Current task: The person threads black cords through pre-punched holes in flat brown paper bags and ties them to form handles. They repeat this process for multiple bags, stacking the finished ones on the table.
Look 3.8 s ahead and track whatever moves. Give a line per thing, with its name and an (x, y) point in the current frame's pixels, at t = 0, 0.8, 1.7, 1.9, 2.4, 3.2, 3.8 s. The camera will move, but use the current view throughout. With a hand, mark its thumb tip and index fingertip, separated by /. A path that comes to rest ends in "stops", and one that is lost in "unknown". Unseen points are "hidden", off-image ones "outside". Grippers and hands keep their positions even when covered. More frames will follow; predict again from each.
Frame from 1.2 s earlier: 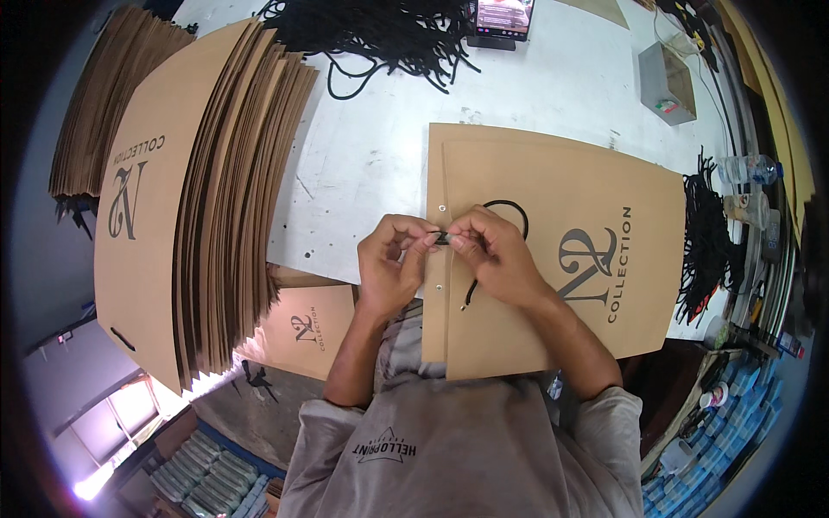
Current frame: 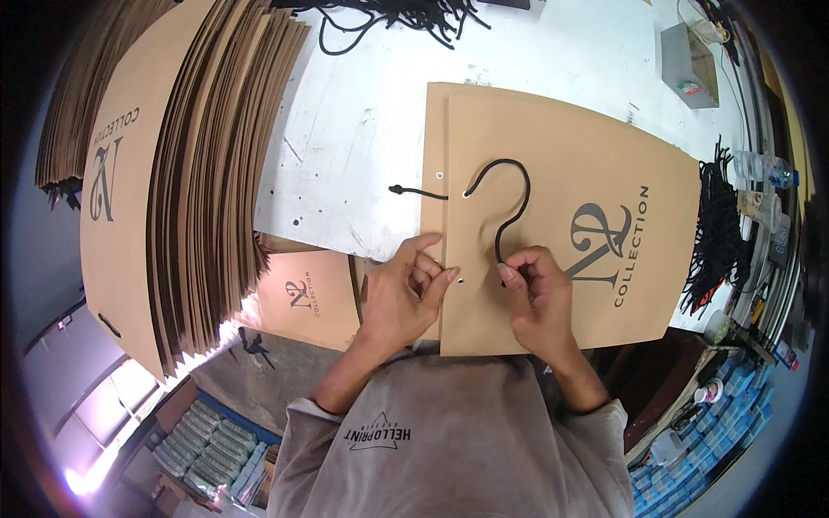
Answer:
brown paper bag with logo: (560, 223) (564, 225) (566, 228) (564, 221) (568, 224) (617, 196) (681, 353)
black handle cord: (526, 181) (525, 194) (475, 219) (475, 211) (471, 214) (535, 104) hidden
left hand: (447, 270)/(436, 242) (444, 284)/(454, 253) (431, 275)/(429, 267) (431, 267)/(431, 253) (409, 291)/(415, 285) (346, 230)/(352, 219) (273, 149)/(291, 138)
right hand: (500, 275)/(503, 266) (481, 278)/(488, 265) (447, 271)/(443, 258) (455, 273)/(453, 267) (436, 277)/(438, 269) (714, 128)/(745, 135) (655, 455)/(678, 453)

